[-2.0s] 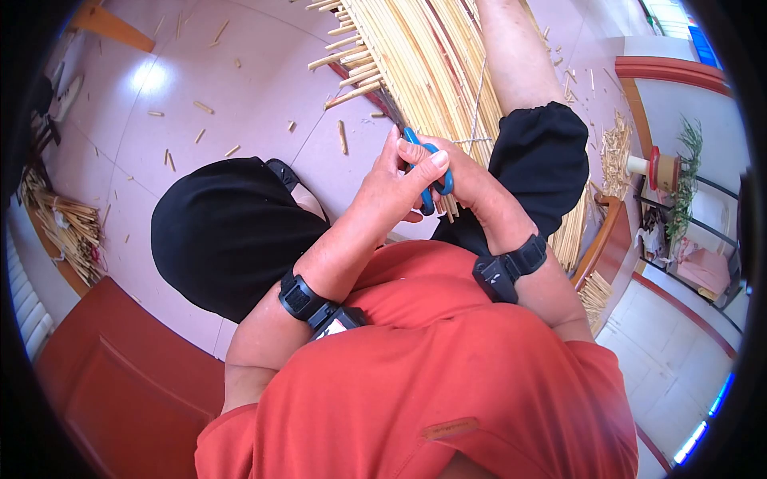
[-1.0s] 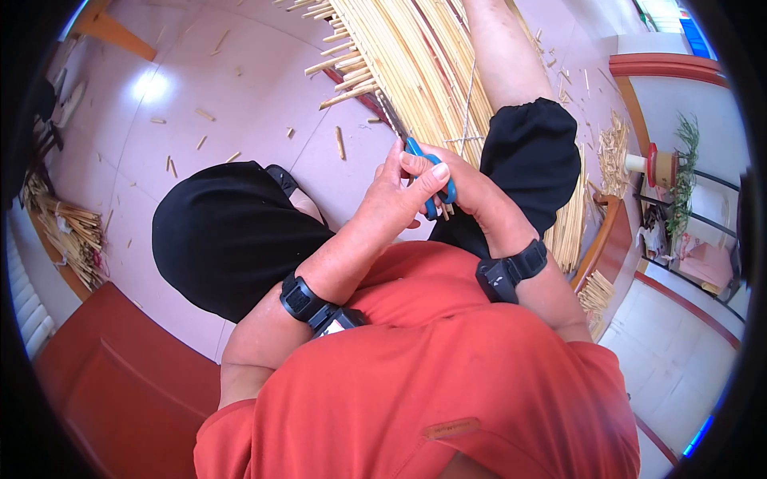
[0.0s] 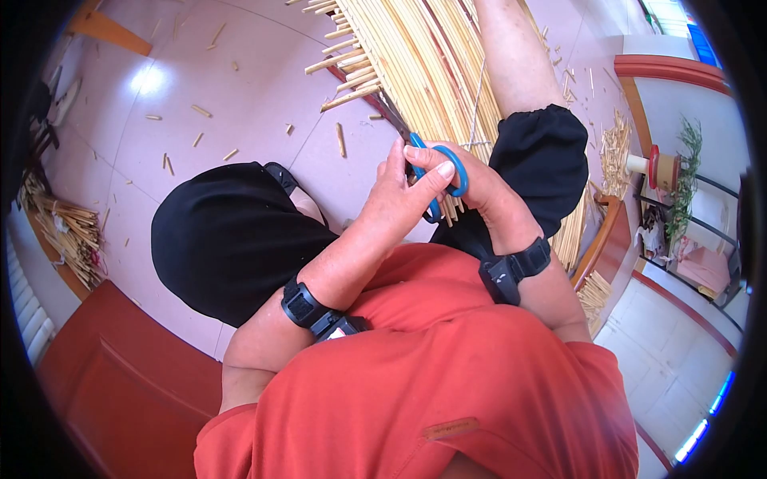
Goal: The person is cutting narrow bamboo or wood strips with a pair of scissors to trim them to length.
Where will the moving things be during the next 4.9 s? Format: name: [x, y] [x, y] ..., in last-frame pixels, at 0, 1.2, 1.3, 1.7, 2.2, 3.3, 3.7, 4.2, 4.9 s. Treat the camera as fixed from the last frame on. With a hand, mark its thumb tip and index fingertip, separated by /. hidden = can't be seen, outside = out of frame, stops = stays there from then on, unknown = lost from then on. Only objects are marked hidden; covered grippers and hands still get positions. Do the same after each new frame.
blue-handled scissors: [416, 143] [409, 139] [410, 139] [446, 170] [505, 184] [482, 175] [482, 178] [450, 176] [453, 249]
left hand: [456, 169]/[417, 145] [447, 154]/[419, 139] [449, 159]/[425, 146] [440, 171]/[416, 153] [429, 167]/[432, 143] [431, 117]/[380, 82] [438, 133]/[388, 96] [435, 157]/[405, 115] [469, 149]/[442, 103]
right hand: [411, 151]/[412, 177] [396, 146]/[401, 162] [395, 147]/[403, 164] [437, 181]/[427, 188] [496, 186]/[481, 186] [481, 175]/[460, 183] [472, 195]/[458, 184] [444, 213]/[443, 171] [462, 282]/[443, 248]

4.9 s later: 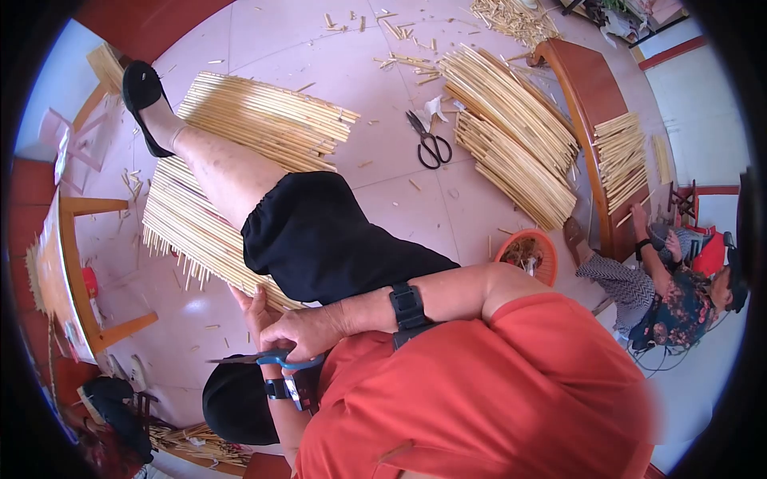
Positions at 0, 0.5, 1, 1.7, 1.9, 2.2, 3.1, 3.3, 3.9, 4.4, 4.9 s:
blue-handled scissors: [268, 358] [271, 298] [242, 303] [239, 301] [235, 301] [240, 292] [237, 298] [234, 302] [239, 299] stops
left hand: [253, 278]/[228, 264] [268, 286]/[240, 273] [224, 306]/[230, 293] [219, 301]/[242, 284] [214, 306]/[240, 285] [238, 299]/[247, 279] [239, 301]/[245, 283] [235, 307]/[244, 285] [231, 306]/[243, 288] [234, 304]/[245, 286] [241, 301]/[246, 283]
right hand: [289, 373]/[271, 358] [280, 317]/[272, 300] [246, 318]/[251, 306] [232, 305]/[249, 302] [233, 302]/[247, 302] [238, 299]/[249, 300] [237, 310]/[247, 306] [235, 313]/[249, 310] [236, 305]/[248, 298] stops

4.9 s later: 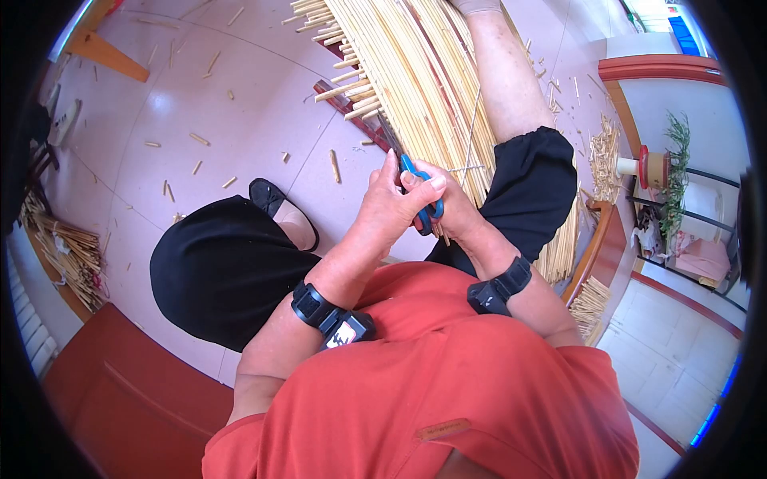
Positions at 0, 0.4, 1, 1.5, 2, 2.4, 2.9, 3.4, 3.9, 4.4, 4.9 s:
left hand: [441, 182]/[390, 155] [444, 191]/[398, 162] [448, 173]/[387, 156] [438, 174]/[387, 154] [446, 187]/[391, 163] [442, 172]/[389, 155] [445, 167]/[389, 152] [432, 175]/[384, 150] [450, 184]/[399, 160] [442, 163]/[389, 148] [439, 167]/[387, 146]
right hand: [403, 174]/[398, 176] [405, 181]/[399, 183] [409, 163]/[398, 176] [399, 174]/[398, 178] [407, 178]/[397, 179] [404, 163]/[395, 176] [404, 161]/[391, 168] [397, 169]/[399, 185] [412, 175]/[400, 186] [408, 151]/[395, 168] [402, 160]/[393, 167]

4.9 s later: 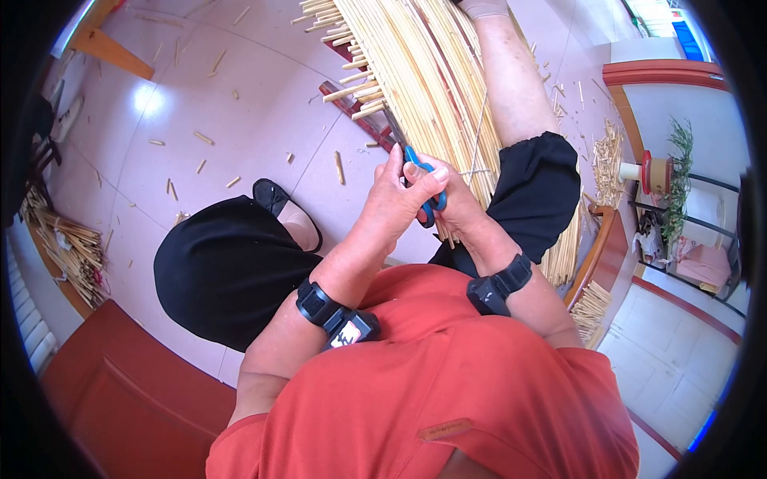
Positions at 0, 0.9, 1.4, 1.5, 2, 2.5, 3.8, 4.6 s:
blue-handled scissors: [410, 157] [408, 161] [408, 153] [408, 154] [413, 167] [408, 154] [412, 166] [406, 140]
left hand: [445, 172]/[393, 149] [449, 175]/[395, 155] [438, 169]/[390, 149] [438, 169]/[392, 147] [446, 182]/[419, 164] [448, 164]/[401, 146] [451, 187]/[419, 161] [441, 147]/[420, 144]
right hand: [409, 164]/[399, 171] [409, 163]/[398, 179] [400, 166]/[401, 174] [400, 170]/[403, 175] [410, 172]/[401, 182] [409, 155]/[398, 173] [411, 173]/[400, 183] [406, 140]/[396, 161]

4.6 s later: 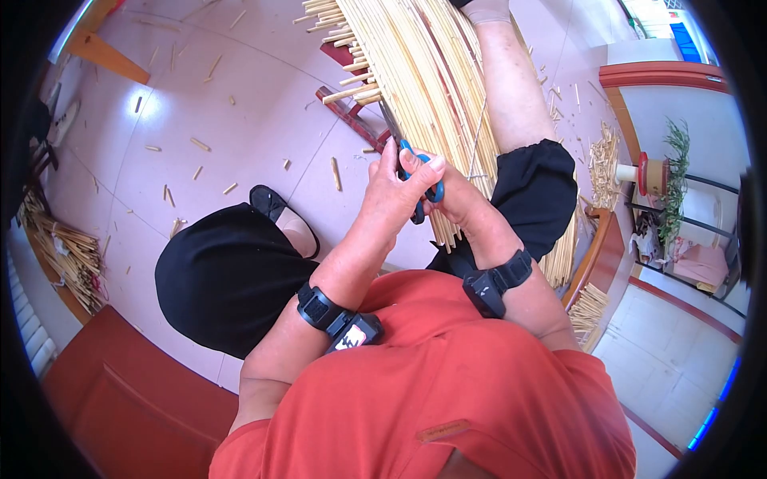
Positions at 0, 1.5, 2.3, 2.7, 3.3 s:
blue-handled scissors: [405, 150] [405, 144] [412, 167] [406, 153] [406, 146]
left hand: [440, 158]/[419, 153] [438, 155]/[419, 149] [443, 185]/[420, 173] [440, 161]/[410, 150] [448, 156]/[401, 146]
right hand: [405, 150]/[394, 171] [401, 143]/[396, 168] [408, 172]/[399, 186] [401, 157]/[396, 174] [403, 149]/[398, 169]

